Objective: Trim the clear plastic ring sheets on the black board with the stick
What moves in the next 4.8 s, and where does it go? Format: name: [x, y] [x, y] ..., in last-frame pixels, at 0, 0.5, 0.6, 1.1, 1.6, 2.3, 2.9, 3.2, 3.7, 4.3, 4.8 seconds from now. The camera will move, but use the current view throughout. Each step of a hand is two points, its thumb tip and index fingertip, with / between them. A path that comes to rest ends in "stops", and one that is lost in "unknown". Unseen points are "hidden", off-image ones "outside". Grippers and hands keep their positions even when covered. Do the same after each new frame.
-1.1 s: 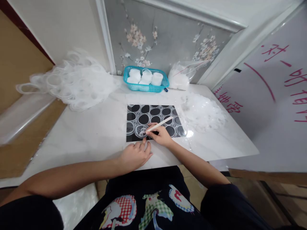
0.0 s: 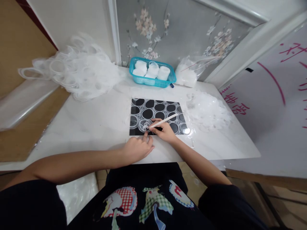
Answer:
white stick tool: [162, 122] [160, 133] [159, 132] [171, 109] [183, 106] [155, 116] [136, 114] [136, 116] [136, 117] [137, 124] [220, 85]
left hand: [152, 146]/[149, 138] [153, 144]/[149, 138] [153, 144]/[148, 139] [151, 141]/[149, 134] [152, 115]/[148, 109] [119, 124]/[114, 120] [123, 144]/[123, 141] [124, 144]/[124, 141] [125, 144]/[125, 140] [125, 144]/[126, 139] [119, 146]/[121, 141]
right hand: [150, 128]/[148, 130] [150, 132]/[146, 134] [152, 124]/[148, 126] [152, 108]/[149, 110] [172, 100]/[171, 102] [139, 116]/[136, 117] [124, 125]/[123, 128] [126, 127]/[123, 127] [127, 127]/[123, 128] [128, 130]/[124, 133] [203, 78]/[199, 78]

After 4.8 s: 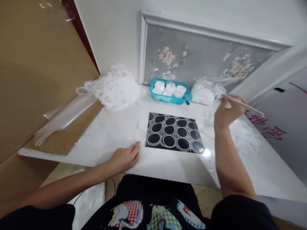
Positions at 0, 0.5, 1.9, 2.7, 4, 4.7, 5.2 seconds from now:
white stick tool: [243, 105] [224, 134] [231, 136] [166, 123] [167, 136] [169, 136] [181, 128]
left hand: [136, 153]/[138, 150] [144, 136]/[142, 135] [153, 139]/[154, 137] [156, 154]/[158, 142] [154, 159]/[152, 153] [152, 154]/[151, 153] [158, 150]/[158, 143]
right hand: [223, 97]/[219, 97] [209, 133]/[207, 137] [206, 135]/[205, 135] [154, 130]/[153, 131] [154, 143]/[152, 145] [165, 126]/[163, 127] [166, 132]/[165, 134]

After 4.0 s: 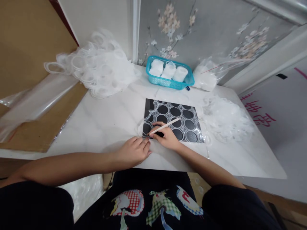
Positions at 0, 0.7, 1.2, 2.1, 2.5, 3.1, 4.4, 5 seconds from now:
white stick tool: [165, 126] [168, 127] [180, 117] [217, 98] [187, 121] [188, 122] [198, 124] [233, 115]
left hand: [150, 151]/[149, 144] [148, 146]/[147, 144] [155, 141]/[155, 133] [155, 136]/[157, 130] [160, 132]/[156, 128] [169, 139]/[171, 128] [183, 143]/[183, 129] [186, 140]/[181, 131]
right hand: [151, 134]/[149, 136] [163, 116]/[161, 117] [164, 122]/[162, 124] [200, 97]/[193, 97] [175, 123]/[173, 125] [174, 126]/[171, 126] [191, 123]/[188, 125] [222, 112]/[217, 110]

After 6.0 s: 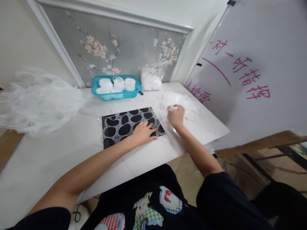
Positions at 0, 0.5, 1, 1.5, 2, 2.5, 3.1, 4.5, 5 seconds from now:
white stick tool: [177, 109] [179, 130] [170, 127] [170, 132] [191, 112] [200, 106] [136, 111] [125, 129] [138, 121]
clear plastic ring sheet: [130, 125] [130, 125] [130, 125] [130, 125] [130, 125] [130, 125] [129, 131] stops
left hand: [157, 138]/[156, 129] [157, 140]/[159, 135] [156, 138]/[159, 133] [157, 138]/[160, 134] [154, 141]/[157, 136] [155, 139]/[156, 134] [123, 125]/[128, 123] [118, 137]/[122, 132] [123, 139]/[125, 134]
right hand: [171, 111]/[167, 110] [166, 133]/[164, 135] [163, 130]/[161, 133] [162, 134]/[158, 136] [174, 111]/[171, 113] [181, 107]/[182, 107] [127, 123]/[128, 122] [118, 145]/[118, 144] [131, 127]/[133, 128]

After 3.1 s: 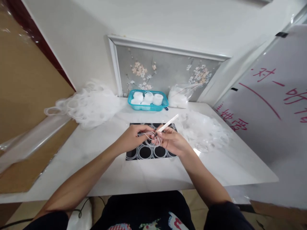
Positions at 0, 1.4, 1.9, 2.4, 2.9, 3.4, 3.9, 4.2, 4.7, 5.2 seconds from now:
white stick tool: [167, 124] [152, 138] [164, 133] [159, 143] [159, 144] [157, 151] [155, 162] [165, 138] [185, 144] [171, 146]
left hand: [152, 133]/[156, 132] [143, 142]/[146, 138] [146, 145]/[148, 141] [142, 150]/[145, 137] [142, 150]/[145, 141] [140, 164]/[141, 165] [140, 165]/[142, 165] [138, 165]/[144, 162] [149, 164]/[156, 160] [150, 161]/[156, 158]
right hand: [157, 133]/[157, 132] [144, 150]/[143, 149] [157, 137]/[158, 138] [147, 152]/[146, 153] [147, 153]/[146, 154] [148, 156]/[144, 157] [150, 159]/[143, 160] [160, 133]/[156, 133] [169, 147]/[167, 149] [161, 153]/[160, 154]

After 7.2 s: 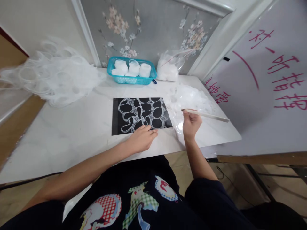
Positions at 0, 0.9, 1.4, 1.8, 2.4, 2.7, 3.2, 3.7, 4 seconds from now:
white stick tool: [205, 115] [167, 123] [169, 132] [168, 131] [175, 120] [170, 120] [207, 95] [161, 55] [152, 59]
clear plastic ring sheet: [143, 114] [143, 114] [143, 114] [143, 114] [143, 114] [143, 114] [143, 114] [139, 114] [134, 113]
left hand: [150, 138]/[155, 136] [152, 138]/[156, 136] [153, 140]/[157, 135] [154, 140]/[158, 134] [156, 132]/[160, 130] [158, 128]/[160, 127] [156, 128]/[157, 129] [127, 67]/[126, 75] [121, 78]/[124, 96]
right hand: [183, 112]/[179, 114] [160, 127]/[159, 128] [161, 130]/[156, 129] [162, 129]/[157, 130] [161, 126]/[160, 128] [161, 124]/[165, 129] [190, 95]/[184, 98] [139, 74]/[140, 76] [133, 68]/[134, 71]

